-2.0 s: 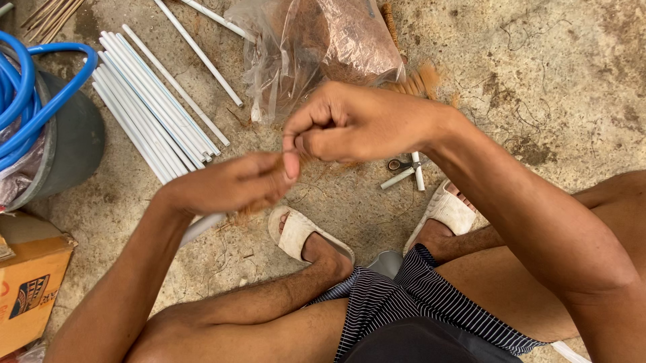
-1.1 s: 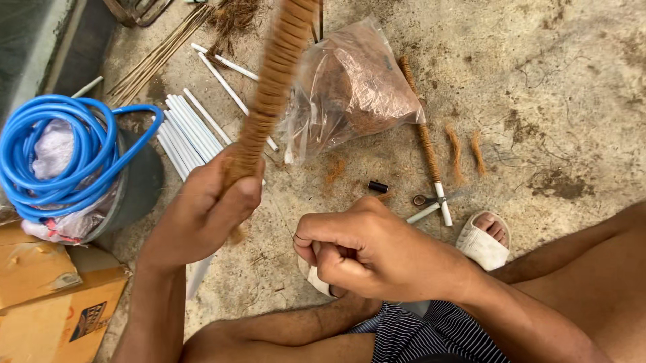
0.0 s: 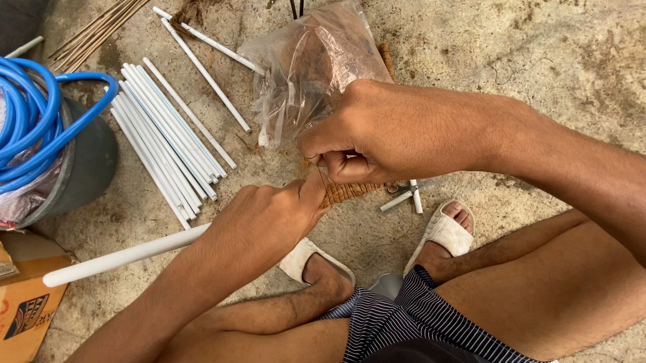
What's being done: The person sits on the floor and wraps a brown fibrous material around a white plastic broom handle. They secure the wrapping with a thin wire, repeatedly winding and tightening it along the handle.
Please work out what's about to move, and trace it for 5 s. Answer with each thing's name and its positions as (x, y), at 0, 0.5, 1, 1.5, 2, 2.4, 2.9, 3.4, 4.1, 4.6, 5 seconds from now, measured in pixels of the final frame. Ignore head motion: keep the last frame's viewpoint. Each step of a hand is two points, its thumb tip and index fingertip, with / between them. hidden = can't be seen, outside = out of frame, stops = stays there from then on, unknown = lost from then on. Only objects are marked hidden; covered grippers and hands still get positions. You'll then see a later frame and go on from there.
white plastic handle wrapped in brown fiber: (303, 200) (309, 217) (305, 220) (285, 212) (233, 190) (226, 214) (222, 221) (235, 144) (259, 130) (283, 137) (308, 126)
thin black wire: (323, 173) (328, 180) (327, 195) hidden hidden hidden hidden hidden (307, 122) (333, 128) hidden
left hand: (314, 210)/(309, 182) (313, 216)/(301, 221) (303, 224)/(324, 198) (283, 221)/(305, 207) (235, 196)/(248, 187) (254, 211)/(246, 218) (255, 224)/(250, 221) (241, 148)/(253, 133) (275, 135)/(276, 120) (298, 144)/(288, 132) (311, 147)/(295, 129)
right hand: (332, 170)/(356, 170) (343, 163)/(364, 173) (329, 211)/(332, 217) (305, 186)/(306, 196) (317, 147)/(328, 160) (349, 132)/(347, 144) (359, 121)/(352, 132) (298, 121)/(279, 156) (289, 119)/(279, 127) (316, 124)/(306, 146) (316, 127)/(330, 158)

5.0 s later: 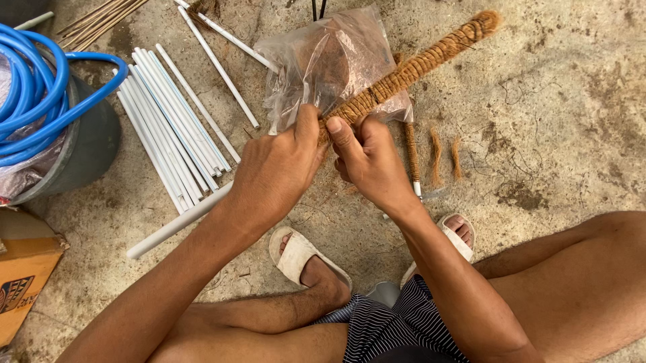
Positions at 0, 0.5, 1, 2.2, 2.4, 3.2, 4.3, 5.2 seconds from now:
white plastic handle wrapped in brown fiber: (325, 125) (340, 123) (338, 110) (410, 119) (433, 153) (444, 199) (517, 172) (548, 186)
loose tuft of brown fiber: (361, 186) (361, 186) (361, 186) (361, 186) hidden hidden hidden (225, 177)
left hand: (325, 146)/(311, 127) (330, 126)/(323, 119) (318, 117)/(322, 77) (372, 144)/(360, 121) (362, 156)/(354, 122) (352, 195)/(360, 158) (384, 174)/(384, 174) (229, 175)/(234, 172)
right hand: (334, 126)/(343, 158) (346, 126)/(368, 164) (347, 104)/(365, 147) (410, 128)/(413, 157) (425, 167)/(434, 183) (439, 216)/(454, 196) (525, 177)/(528, 193) (543, 193)/(540, 198)

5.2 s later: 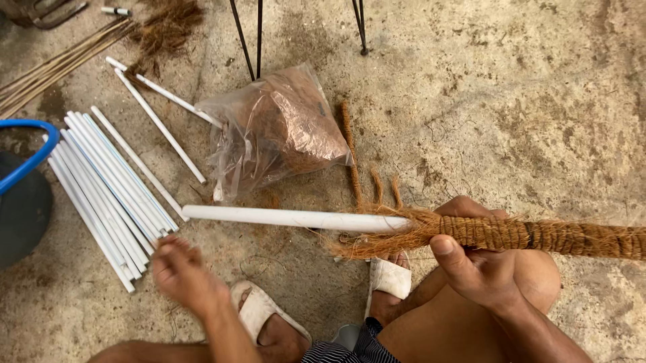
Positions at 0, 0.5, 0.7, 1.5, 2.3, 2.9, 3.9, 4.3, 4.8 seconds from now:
white plastic handle wrapped in brown fiber: (439, 228) (421, 199) (392, 202) (360, 215) (356, 225) stops
loose tuft of brown fiber: (167, 247) (127, 238) (221, 204) (277, 221) (308, 228) (315, 226) (317, 228) (316, 223) (324, 223)
left hand: (171, 242)/(177, 238) (95, 222)/(110, 213) (221, 200)/(229, 183) (285, 239)/(297, 209) (323, 250)/(324, 222) (323, 241)/(318, 220) (326, 242)/(326, 224) (331, 240)/(324, 198) (331, 240)/(318, 218)
right hand: (435, 236)/(437, 237) (425, 201)/(428, 206) (397, 209)/(400, 211) (361, 225)/(364, 224) (352, 238)/(357, 233) stops

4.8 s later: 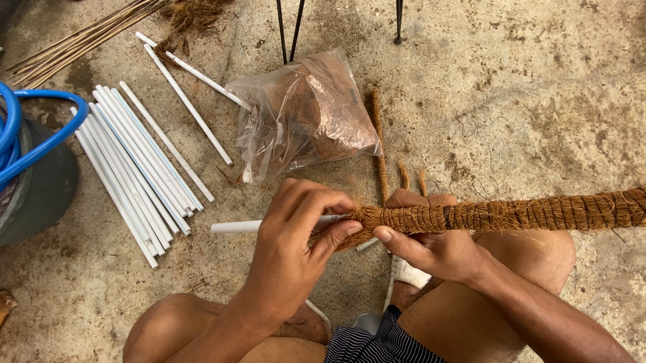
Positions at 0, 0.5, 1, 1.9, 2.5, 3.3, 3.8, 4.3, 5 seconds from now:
white plastic handle wrapped in brown fiber: (389, 220) (388, 221) (387, 222) (389, 232) (389, 231) (391, 242) (369, 276) (380, 276) (389, 263)
thin black wire: hidden hidden hidden hidden hidden hidden (428, 243) (437, 239) (438, 229)
left hand: (361, 230)/(350, 207) (365, 236)/(364, 221) (367, 236)/(365, 223) (354, 246)/(355, 227) (348, 255)/(354, 232) (356, 257)/(352, 237) (350, 303)/(346, 278) (352, 306)/(352, 262) (358, 283)/(351, 260)
right hand: (378, 233)/(384, 227) (378, 237)/(381, 229) (380, 240)/(388, 241) (386, 247)/(390, 234) (387, 246)/(389, 229) (399, 253)/(425, 246) (391, 299)/(404, 267) (402, 290)/(411, 266) (404, 280)/(412, 249)

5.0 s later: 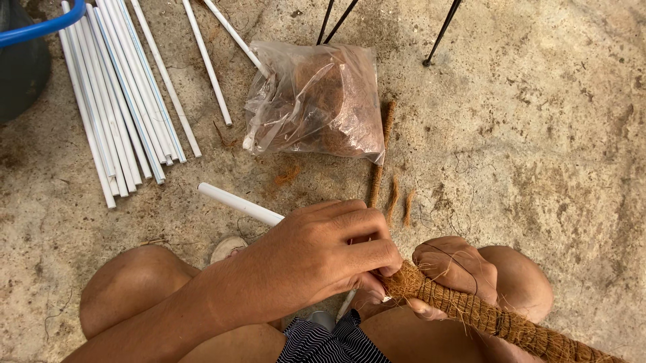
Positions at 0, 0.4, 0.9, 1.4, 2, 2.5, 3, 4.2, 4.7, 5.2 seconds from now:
white plastic handle wrapped in brown fiber: (409, 281) (419, 275) (424, 270) (424, 264) (417, 241) (410, 224) (403, 215) (378, 189) (366, 179) (358, 176)
thin black wire: (452, 259) (459, 253) (471, 249) (463, 242) hidden hidden hidden hidden hidden hidden
left hand: (387, 296)/(387, 272) (395, 283)/(393, 263) (405, 257)/(451, 257) (402, 277)/(431, 235) (398, 248)/(418, 213) (386, 228)/(406, 200) (401, 250)/(399, 187) (379, 197)/(359, 204) (366, 200)/(351, 190) (346, 192)/(341, 167)
right hand: (408, 298)/(419, 270) (415, 288)/(421, 259) (423, 278)/(434, 275) (412, 277)/(438, 277) (422, 249)/(431, 254) (414, 223)/(407, 232) (401, 202)/(391, 223) (378, 181)/(375, 219) (368, 171)/(367, 206) (364, 166)/(361, 206)

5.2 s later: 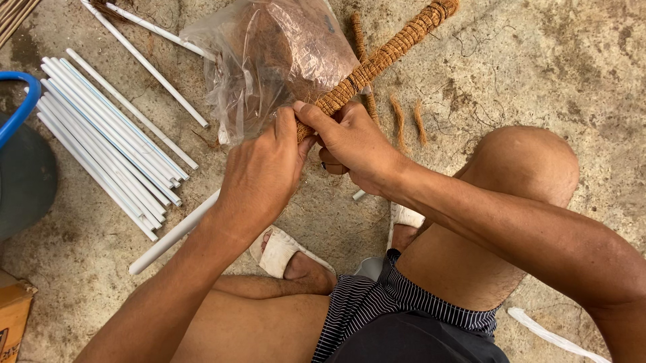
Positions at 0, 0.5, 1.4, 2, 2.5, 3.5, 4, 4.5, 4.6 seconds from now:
white plastic handle wrapped in brown fiber: (308, 121) (231, 102) (222, 116) (289, 165) (299, 178) (296, 194) (285, 192) (256, 187) (250, 186)
thin black wire: hidden (318, 116) (343, 139) (333, 187) (354, 133) (324, 134) hidden hidden hidden
left hand: (309, 141)/(293, 119) (224, 90)/(247, 124) (233, 116)/(245, 137) (282, 173)/(281, 172) (306, 188)/(290, 181) (305, 190)/(293, 195) (296, 192)/(296, 167) (274, 189)/(289, 178) (266, 188)/(281, 176)
right hand: (304, 108)/(317, 151) (299, 143)/(278, 154) (330, 164)/(315, 178) (333, 211)/(331, 220) (343, 171)/(336, 194) (310, 149)/(308, 173) (309, 148)/(315, 165) (305, 152)/(289, 167) (306, 151)/(282, 157)

